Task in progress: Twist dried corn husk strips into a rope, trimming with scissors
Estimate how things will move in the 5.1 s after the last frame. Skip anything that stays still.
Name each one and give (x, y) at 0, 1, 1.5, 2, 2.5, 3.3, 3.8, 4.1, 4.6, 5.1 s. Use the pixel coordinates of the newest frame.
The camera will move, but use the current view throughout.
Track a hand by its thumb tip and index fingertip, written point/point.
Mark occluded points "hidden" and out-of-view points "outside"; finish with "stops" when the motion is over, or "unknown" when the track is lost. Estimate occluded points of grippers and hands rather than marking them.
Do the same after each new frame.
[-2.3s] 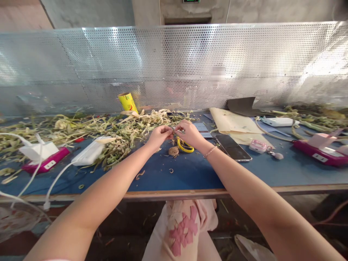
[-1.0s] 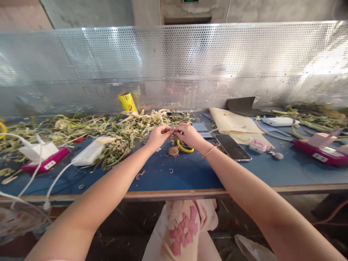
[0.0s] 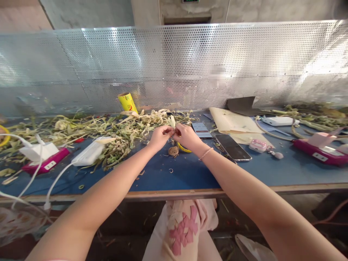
small bundle of dried corn husk strips: (173, 123) (173, 128) (174, 129) (173, 130) (173, 132) (171, 135) (171, 137) (170, 137) (171, 134) (171, 134)
left hand: (175, 133)/(175, 133) (174, 131)/(173, 132) (173, 131)/(172, 132) (173, 130)/(170, 131) (170, 133)/(169, 135) (169, 133)/(168, 135) (171, 137)/(169, 139) (170, 138)/(169, 140) (170, 133)/(169, 135) (172, 133)/(169, 136)
right hand: (176, 134)/(176, 135) (176, 133)/(176, 135) (174, 131)/(177, 132) (176, 131)/(178, 132) (175, 137)/(175, 140) (175, 140)/(176, 144) (174, 145)/(175, 148) (173, 145)/(174, 149) (173, 139)/(174, 142) (173, 138)/(175, 142)

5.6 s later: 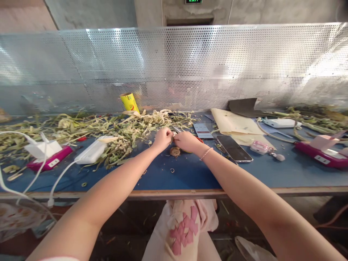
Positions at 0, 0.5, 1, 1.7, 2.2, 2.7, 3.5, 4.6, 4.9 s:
small bundle of dried corn husk strips: (172, 134) (164, 131) (163, 129) (162, 123) (156, 114) (158, 112) (158, 114) (155, 112) (155, 112)
scissors with red and yellow handles: (186, 148) (186, 148) (186, 142) (188, 125) (184, 127) (182, 130) stops
left hand: (173, 134)/(171, 137) (165, 127)/(164, 129) (164, 128)/(161, 128) (160, 130)/(158, 126) (157, 126)/(154, 122) (154, 123)/(152, 120) stops
right hand: (176, 140)/(176, 144) (187, 127)/(187, 132) (187, 144)/(188, 137) (188, 128)/(192, 120) (185, 129)/(187, 121) (182, 134)/(183, 124) stops

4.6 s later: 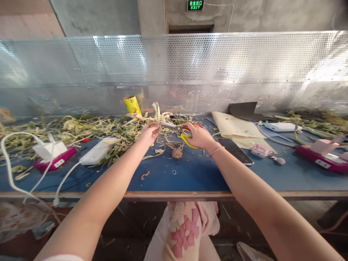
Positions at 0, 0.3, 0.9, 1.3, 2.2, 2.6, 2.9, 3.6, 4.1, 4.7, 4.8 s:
small bundle of dried corn husk strips: (158, 115) (157, 114) (158, 115) (158, 115) (160, 114) (159, 115) (161, 114) (164, 116) (175, 119) (185, 124) (184, 123)
scissors with red and yellow handles: (184, 132) (184, 132) (184, 132) (184, 133) (183, 134) (184, 134) (187, 132) (189, 147) stops
left hand: (158, 126)/(155, 124) (158, 126)/(155, 123) (159, 126)/(155, 124) (158, 126)/(155, 123) (159, 126)/(155, 123) (159, 126)/(155, 124) (159, 126)/(156, 124) (161, 128)/(158, 124) (168, 132)/(166, 127) (173, 137)/(174, 131) (174, 137)/(174, 130)
right hand: (184, 136)/(184, 127) (183, 136)/(184, 127) (184, 135)/(183, 127) (184, 135)/(183, 130) (183, 137)/(183, 130) (184, 135)/(184, 130) (185, 135)/(189, 132) unknown

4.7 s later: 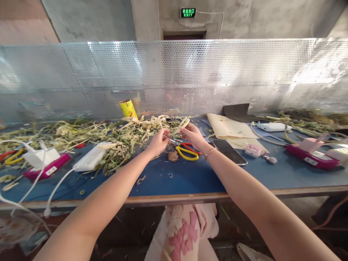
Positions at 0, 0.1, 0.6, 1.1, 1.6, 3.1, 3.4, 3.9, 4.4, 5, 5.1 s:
small bundle of dried corn husk strips: (180, 127) (180, 126) (180, 127) (178, 125) (177, 121) (181, 123) (181, 123) (182, 122) (178, 124) (173, 123) (172, 123)
left hand: (169, 140)/(169, 135) (170, 140)/(169, 134) (171, 139)/(171, 134) (171, 137)/(168, 132) (173, 136)/(170, 132) (181, 140)/(185, 140) (180, 139)/(184, 137) (177, 136)/(178, 135) (176, 134)/(171, 132) (170, 128)/(168, 130) (168, 127)/(166, 131)
right hand: (180, 128)/(182, 129) (179, 128)/(182, 130) (177, 129)/(179, 129) (178, 128)/(183, 128) (176, 129)/(178, 127) (176, 126)/(183, 132) (176, 126)/(182, 132) (176, 128)/(177, 131) (175, 134)/(173, 137) (172, 137)/(168, 129) (172, 136)/(169, 128)

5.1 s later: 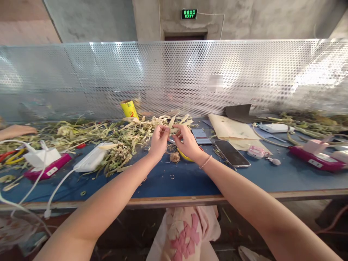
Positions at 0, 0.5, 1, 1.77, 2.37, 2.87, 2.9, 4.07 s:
small bundle of dried corn husk strips: (174, 123) (174, 122) (171, 124) (165, 127) (176, 122) (179, 124) (179, 124) (165, 123)
left hand: (170, 128)/(168, 131) (171, 128)/(169, 131) (170, 128)/(166, 132) (164, 126)/(163, 132) (176, 135)/(174, 134) (176, 136)/(173, 132) (176, 136)/(173, 133) (170, 130)/(169, 133)
right hand: (174, 137)/(171, 128) (173, 135)/(174, 131) (173, 135)/(172, 134) (171, 139)/(168, 140) (176, 134)/(177, 132) (178, 134)/(177, 136) (178, 134)/(177, 136) (173, 139)/(175, 139)

